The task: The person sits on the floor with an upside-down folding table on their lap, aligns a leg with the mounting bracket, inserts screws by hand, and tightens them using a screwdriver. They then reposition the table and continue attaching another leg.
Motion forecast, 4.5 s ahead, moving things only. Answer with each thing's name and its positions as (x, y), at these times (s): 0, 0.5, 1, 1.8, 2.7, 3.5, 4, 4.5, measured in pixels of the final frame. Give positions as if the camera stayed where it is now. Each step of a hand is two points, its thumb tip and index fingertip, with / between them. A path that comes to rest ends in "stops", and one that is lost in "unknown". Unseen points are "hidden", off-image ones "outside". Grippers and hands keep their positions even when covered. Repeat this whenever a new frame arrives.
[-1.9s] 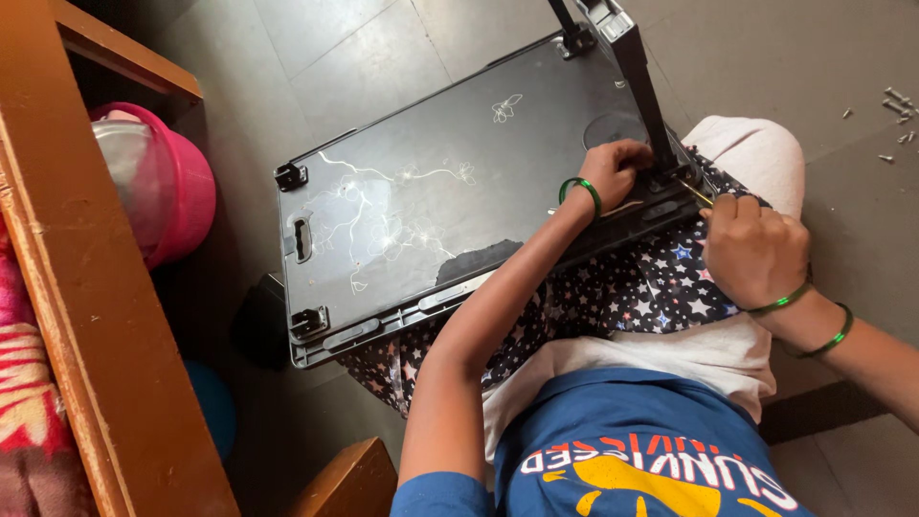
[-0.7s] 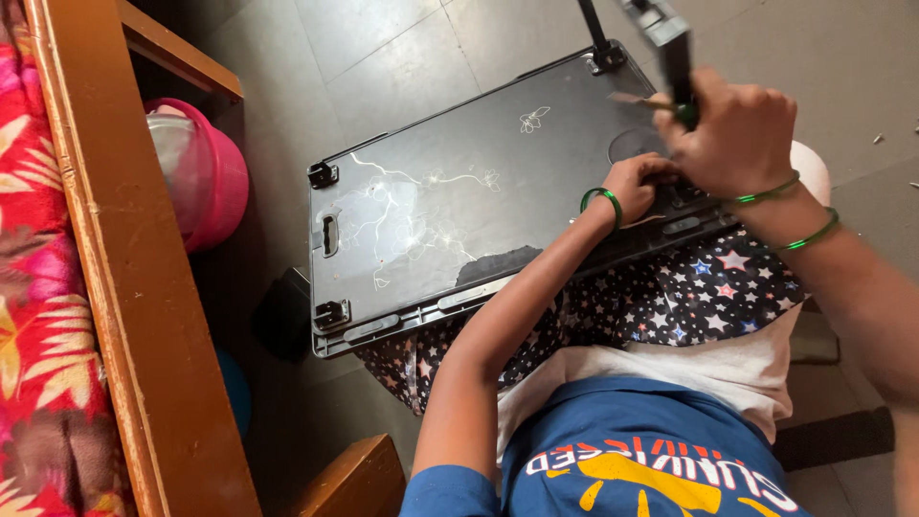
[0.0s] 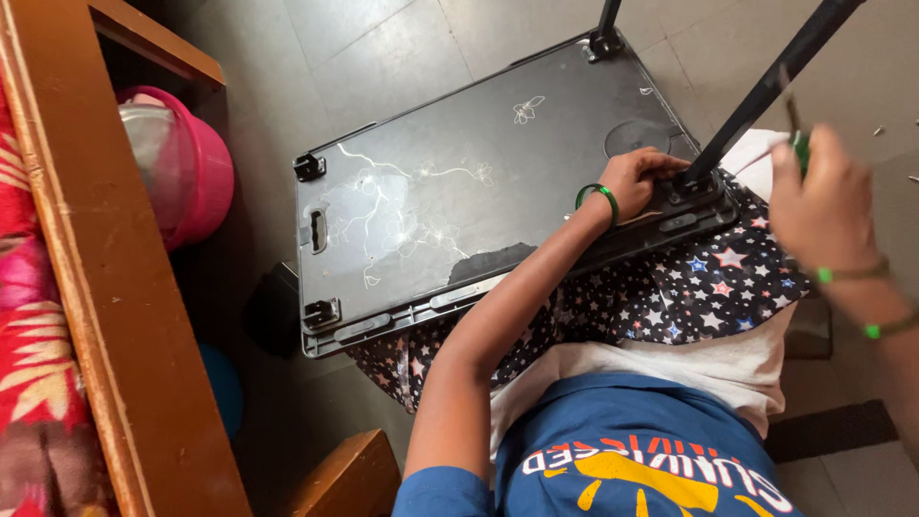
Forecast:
green-handled screwdriver: (797, 132) (734, 221) (733, 218) (727, 219) outside (910, 169) (887, 166) (649, 181)
left hand: (654, 173)/(689, 160) (652, 172)/(685, 162) (654, 171)/(687, 161) (649, 173)/(682, 164) (641, 169)/(670, 165) (623, 154)/(651, 143) (630, 149)/(654, 144) (610, 142)/(635, 133)
right hand: (777, 158)/(800, 166) (740, 241)/(749, 228) (739, 236)/(753, 231) (732, 232)/(741, 236) outside (905, 176)/(912, 174) (862, 172)/(861, 169) (682, 173)/(665, 168)

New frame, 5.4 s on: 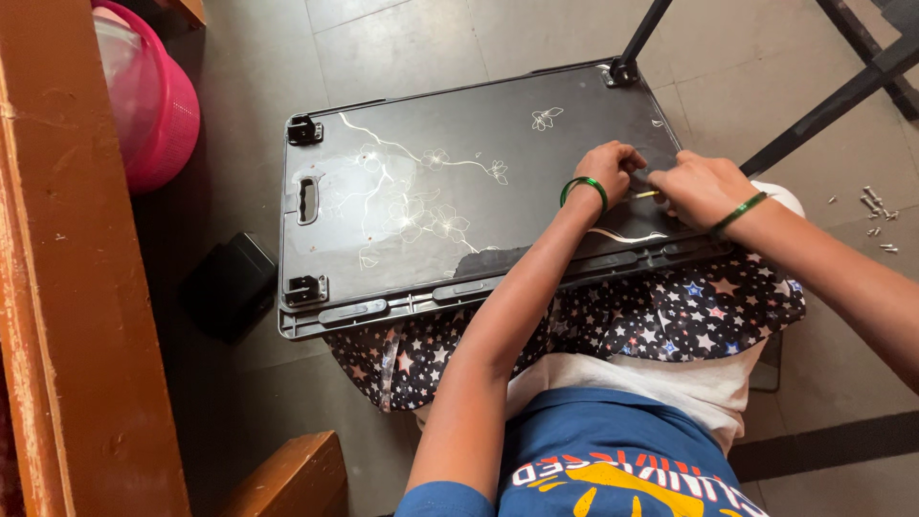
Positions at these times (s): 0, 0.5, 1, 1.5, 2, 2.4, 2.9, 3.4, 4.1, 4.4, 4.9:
black folding table with floral print: (495, 197) (496, 193) (498, 195) (497, 196) (511, 198) (513, 191) (508, 193) stops
green-handled screwdriver: (650, 194) (647, 183) (636, 188) (733, 181) outside (855, 177) (839, 201) (762, 232) (699, 226) (696, 230) (703, 267)
left hand: (621, 167)/(646, 160) (621, 169)/(645, 161) (618, 172)/(643, 162) (634, 197)/(669, 193) (638, 205)/(670, 208) (637, 201)/(667, 201) (640, 198)/(672, 204) (643, 200)/(675, 207) (651, 195)/(677, 193) (651, 194)/(676, 194) (644, 182)/(669, 180)
right hand: (672, 208)/(669, 201) (676, 194)/(672, 192) (664, 199)/(656, 193) (773, 197)/(746, 189) outside (849, 174)/(858, 171) (841, 204)/(835, 200) (752, 231)/(744, 223) (706, 228)/(695, 218) (708, 227)/(694, 217) (685, 250)/(682, 233)

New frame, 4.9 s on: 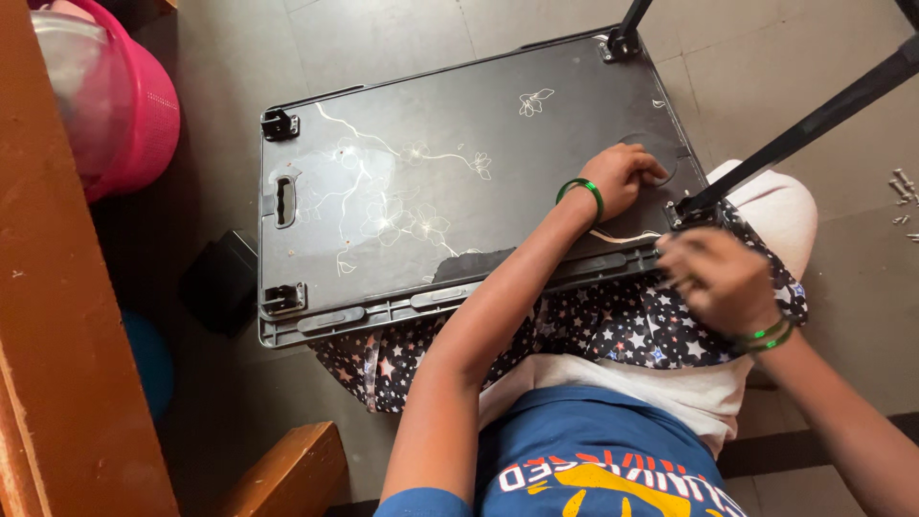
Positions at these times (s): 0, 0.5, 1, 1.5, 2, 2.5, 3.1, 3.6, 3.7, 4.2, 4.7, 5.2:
black folding table with floral print: (485, 187) (498, 181) (495, 179) (477, 238) (459, 287) (456, 284) stops
green-handled screwdriver: (682, 280) (655, 289) (661, 277) (673, 288) (677, 318) (721, 264) (699, 250) (690, 246) (686, 245) (682, 244) stops
left hand: (632, 177)/(659, 176) (534, 85)/(532, 77) (464, 48)/(452, 68) (422, 96)/(412, 114) (371, 176)/(357, 178) (646, 248)/(656, 229) (640, 247)/(660, 236) stops
right hand: (665, 261)/(662, 243) (649, 277)/(652, 261) (647, 270)/(650, 251) (664, 296)/(668, 280) (708, 339)/(677, 308) (757, 292)/(741, 257) (733, 277)/(716, 247) (731, 284)/(709, 245) (728, 287)/(703, 243) (704, 284)/(710, 241) (710, 289)/(716, 250) (713, 252)/(709, 239)

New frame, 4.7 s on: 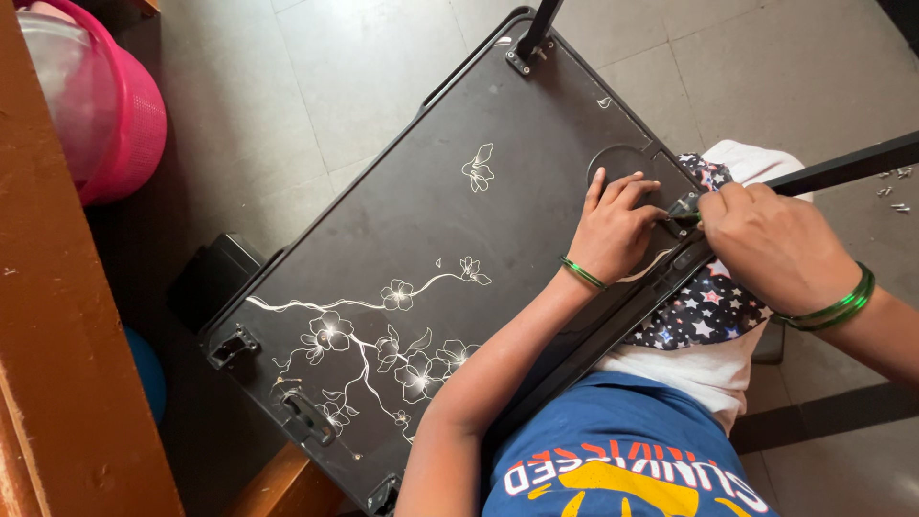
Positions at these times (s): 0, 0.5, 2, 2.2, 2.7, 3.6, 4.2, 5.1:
green-handled screwdriver: (691, 217) (686, 218) (676, 221) (678, 222) (673, 221) stops
right hand: (721, 261)/(726, 220) (724, 221)/(719, 209) (702, 224)/(710, 220) (702, 224)/(709, 220) (701, 228)/(702, 219) (703, 224)/(713, 226) (705, 228)/(700, 219) (701, 239)/(690, 223)

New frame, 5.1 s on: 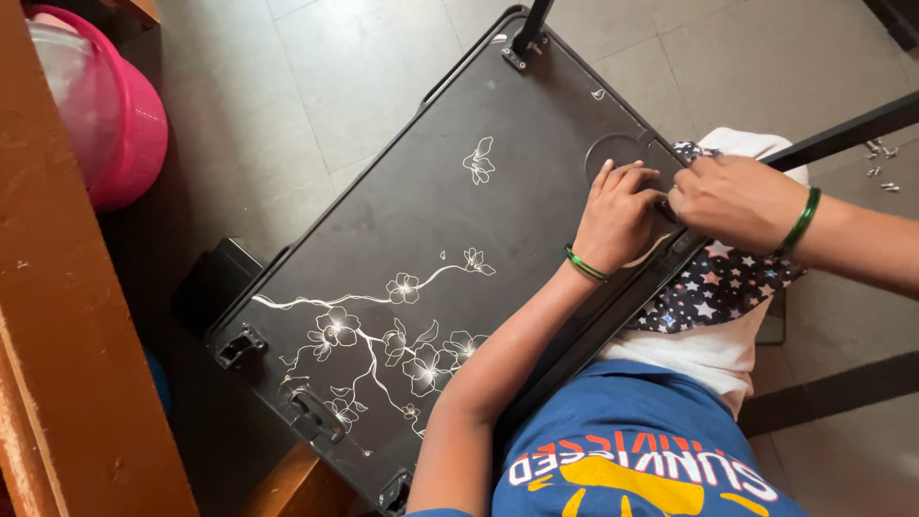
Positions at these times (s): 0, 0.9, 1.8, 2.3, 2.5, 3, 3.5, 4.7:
green-handled screwdriver: (668, 200) (688, 211) (705, 217) (701, 216) (700, 215) (701, 216) (695, 216) (693, 215)
left hand: (645, 211)/(660, 200) (642, 213)/(660, 201) (653, 226)/(678, 218) stops
right hand: (703, 216)/(691, 201) (708, 225)/(717, 217) (757, 232)/(726, 212) (746, 232)/(720, 215) (743, 235)/(723, 218) (737, 231)/(731, 214) (733, 238)/(716, 211) (736, 217)/(727, 207)

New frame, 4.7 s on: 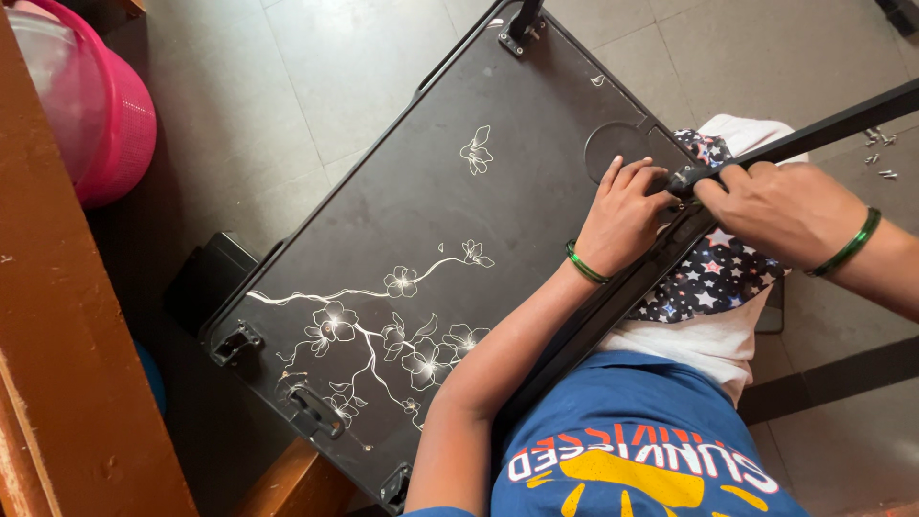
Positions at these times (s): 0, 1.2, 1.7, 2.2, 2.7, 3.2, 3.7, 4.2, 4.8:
green-handled screwdriver: (694, 203) (691, 202) (702, 202) (718, 210) (705, 201) (707, 205) (700, 199) (704, 203) (713, 207)
left hand: (653, 213)/(675, 202) (658, 212)/(676, 202) (659, 210)/(677, 204) (659, 207)/(674, 192) (657, 204)/(672, 161) (648, 199)/(670, 158) (639, 203)/(671, 165) stops
right hand: (738, 204)/(728, 194) (730, 213)/(724, 201) (731, 206)/(744, 206) (727, 222)/(744, 206) (720, 229)/(735, 209) (718, 212)/(730, 214) (721, 223)/(723, 195) (714, 205)/(720, 205) (736, 214)/(740, 213)

